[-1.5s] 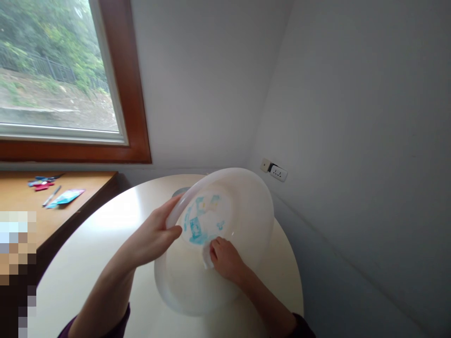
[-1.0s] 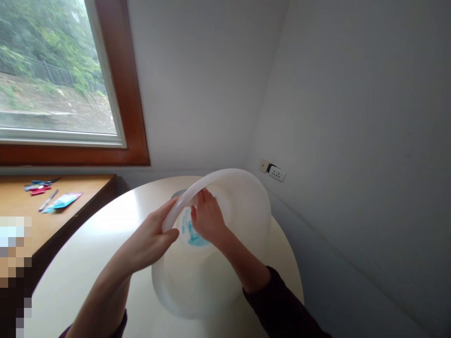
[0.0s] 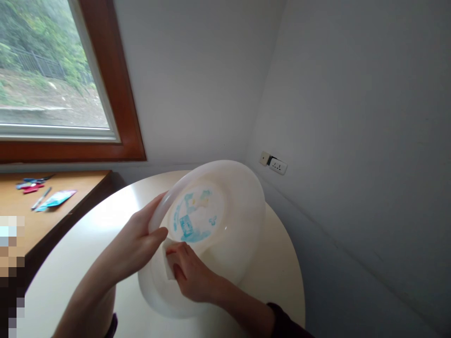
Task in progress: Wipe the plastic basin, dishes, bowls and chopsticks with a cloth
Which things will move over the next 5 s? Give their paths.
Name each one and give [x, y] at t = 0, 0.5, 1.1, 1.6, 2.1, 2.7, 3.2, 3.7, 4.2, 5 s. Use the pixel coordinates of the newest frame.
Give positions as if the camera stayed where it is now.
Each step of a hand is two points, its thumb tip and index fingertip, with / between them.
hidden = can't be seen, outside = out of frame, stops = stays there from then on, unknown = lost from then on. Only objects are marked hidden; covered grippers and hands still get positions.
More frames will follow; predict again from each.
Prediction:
translucent white plastic basin: [202, 235] [203, 233] [188, 230] [201, 223] [190, 225] [191, 226] [194, 225] [192, 226] [194, 222] [189, 225]
small white cloth: [170, 260] [207, 253] [183, 259] [207, 244] [205, 247] [203, 250] [202, 251] [201, 251] [203, 252] [209, 249]
left hand: [164, 227]/[180, 191] [164, 220]/[178, 188] [153, 214]/[165, 182] [169, 215]/[172, 182] [163, 215]/[170, 178] [162, 207]/[162, 180] [168, 207]/[167, 179] [151, 225]/[139, 191] [173, 279]/[169, 268] [144, 286]/[143, 287]
right hand: [178, 271]/[166, 256] [214, 262]/[205, 251] [186, 275]/[179, 255] [202, 258]/[199, 242] unknown

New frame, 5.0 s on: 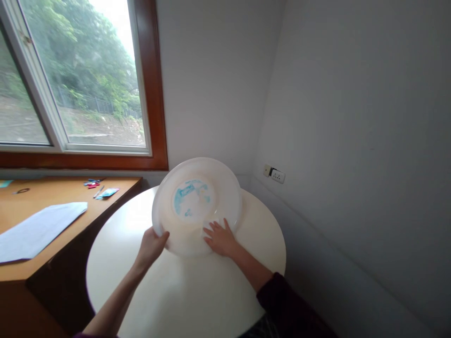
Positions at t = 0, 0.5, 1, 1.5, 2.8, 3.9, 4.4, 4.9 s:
translucent white plastic basin: [197, 206] [205, 206] [204, 206] [202, 208] [202, 207] [195, 211] [192, 210] [185, 213]
small white cloth: [211, 229] [209, 235] [219, 232] [217, 233] [199, 242] [188, 255] [183, 254] [190, 253]
left hand: [167, 232]/[166, 235] [187, 241]/[183, 240] [170, 226]/[163, 227] [180, 241]/[176, 238] [173, 247]/[172, 249] [160, 242]/[155, 249] [153, 226]/[149, 226] [144, 218]/[143, 220]
right hand: [204, 236]/[203, 229] [201, 239]/[200, 233] [212, 239]/[210, 232] [210, 240]/[208, 232] [195, 252]/[195, 240] [182, 263]/[180, 257] [173, 277]/[175, 251] [193, 261]/[192, 258]

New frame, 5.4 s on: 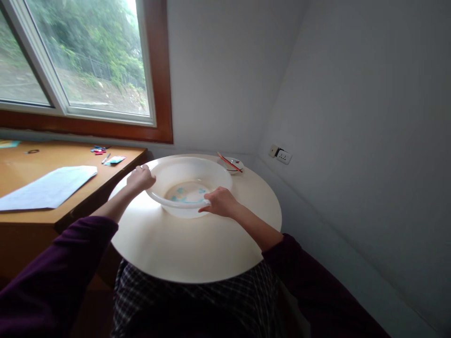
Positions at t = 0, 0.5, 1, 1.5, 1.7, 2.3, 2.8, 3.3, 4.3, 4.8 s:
small white cloth: [206, 202] [193, 198] [210, 199] [194, 195] [192, 197] [201, 198] [189, 199] [208, 200] [208, 203] [202, 193]
left hand: [155, 178]/[153, 176] [189, 192]/[184, 198] [166, 185]/[164, 194] [192, 190]/[188, 197] [189, 188]/[184, 195] [179, 187]/[175, 195] [185, 187]/[181, 192] [168, 183]/[165, 194] [171, 185]/[167, 195] [200, 193]/[196, 201]
right hand: [199, 212]/[209, 203] [186, 207]/[194, 203] [201, 207]/[212, 199] [190, 199]/[192, 198] [186, 201]/[193, 196] [187, 201]/[202, 196] [186, 200]/[192, 198] [199, 200]/[208, 197] [204, 203]/[209, 202] [194, 202]/[193, 201]

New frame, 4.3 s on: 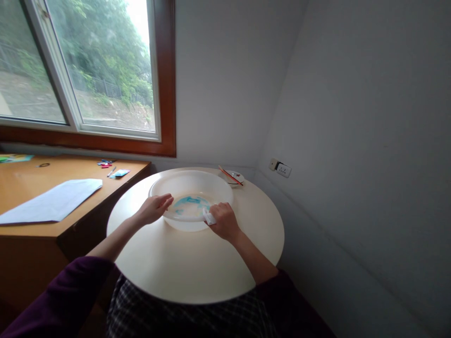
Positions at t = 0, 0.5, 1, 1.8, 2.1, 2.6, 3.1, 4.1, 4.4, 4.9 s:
translucent white plastic basin: [190, 199] [191, 195] [188, 200] [188, 194] [190, 199] [191, 196] [194, 196] [198, 201] [194, 198] [193, 186]
small white cloth: [209, 217] [203, 207] [208, 216] [194, 220] [208, 216] [205, 217] [198, 221] [226, 213] [248, 198] [209, 169]
left hand: [173, 199]/[168, 208] [201, 207]/[197, 215] [173, 201]/[172, 209] [193, 209]/[187, 213] [176, 201]/[170, 209] [190, 222]/[182, 219] [194, 224]/[189, 221] [184, 221]/[178, 218] [188, 212]/[176, 213] [180, 187]/[172, 195]
right hand: [204, 217]/[210, 216] [195, 216]/[194, 215] [207, 217]/[207, 215] [195, 217]/[194, 217] [209, 217]/[205, 215] [208, 219]/[205, 215] [199, 220]/[199, 218] [235, 219]/[222, 207] [250, 204]/[244, 200] [212, 179]/[209, 160]

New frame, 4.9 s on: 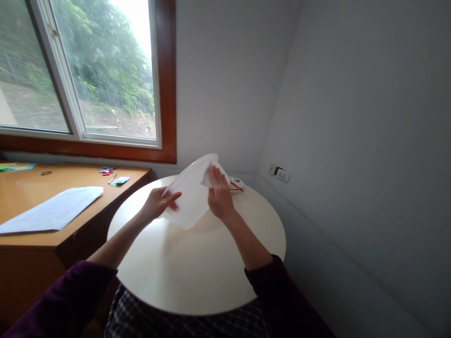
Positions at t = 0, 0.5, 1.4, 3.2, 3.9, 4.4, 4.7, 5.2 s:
translucent white plastic basin: [194, 192] [193, 188] hidden [184, 172] [184, 177] [185, 181] [192, 190] [187, 197]
small white cloth: [210, 176] [178, 190] [221, 160] [190, 194] [189, 190] [190, 170] [211, 154] [227, 180]
left hand: [181, 194]/[174, 202] [166, 195]/[167, 207] unknown
right hand: [212, 186]/[210, 167] [167, 207]/[172, 183] [226, 153]/[209, 161] [193, 197]/[184, 205] [185, 216]/[175, 201] [189, 184]/[185, 167] [214, 151]/[208, 150] [222, 185]/[224, 177]

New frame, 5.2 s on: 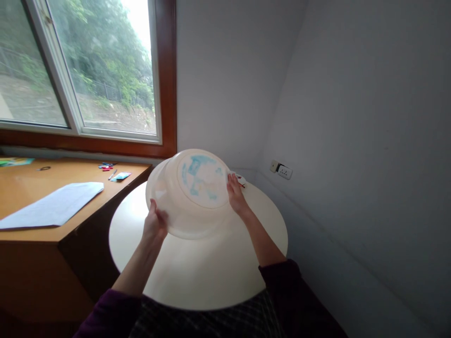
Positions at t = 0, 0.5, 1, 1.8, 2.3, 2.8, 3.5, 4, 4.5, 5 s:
translucent white plastic basin: [190, 193] [190, 201] [191, 200] [179, 190] [164, 155] [170, 169] [161, 174] stops
small white cloth: [230, 177] [197, 198] [211, 165] [185, 196] [221, 204] [221, 210] [221, 212] [221, 212] [221, 212] [223, 207]
left hand: [153, 200]/[159, 200] [156, 206]/[164, 203] [155, 206]/[161, 204] [142, 197]/[148, 201] [139, 158]/[144, 174] [163, 171]/[156, 174] [167, 185]/[157, 187] [164, 185]/[159, 186] [166, 187]/[167, 167] [200, 201]/[195, 190]
right hand: [225, 181]/[226, 173] [188, 215]/[191, 195] [202, 177]/[203, 164] [195, 195]/[181, 194] [227, 199]/[223, 198] [226, 203]/[222, 203] [224, 204]/[221, 204] [225, 204]/[221, 204] [225, 204]/[222, 205] [230, 201]/[225, 200]

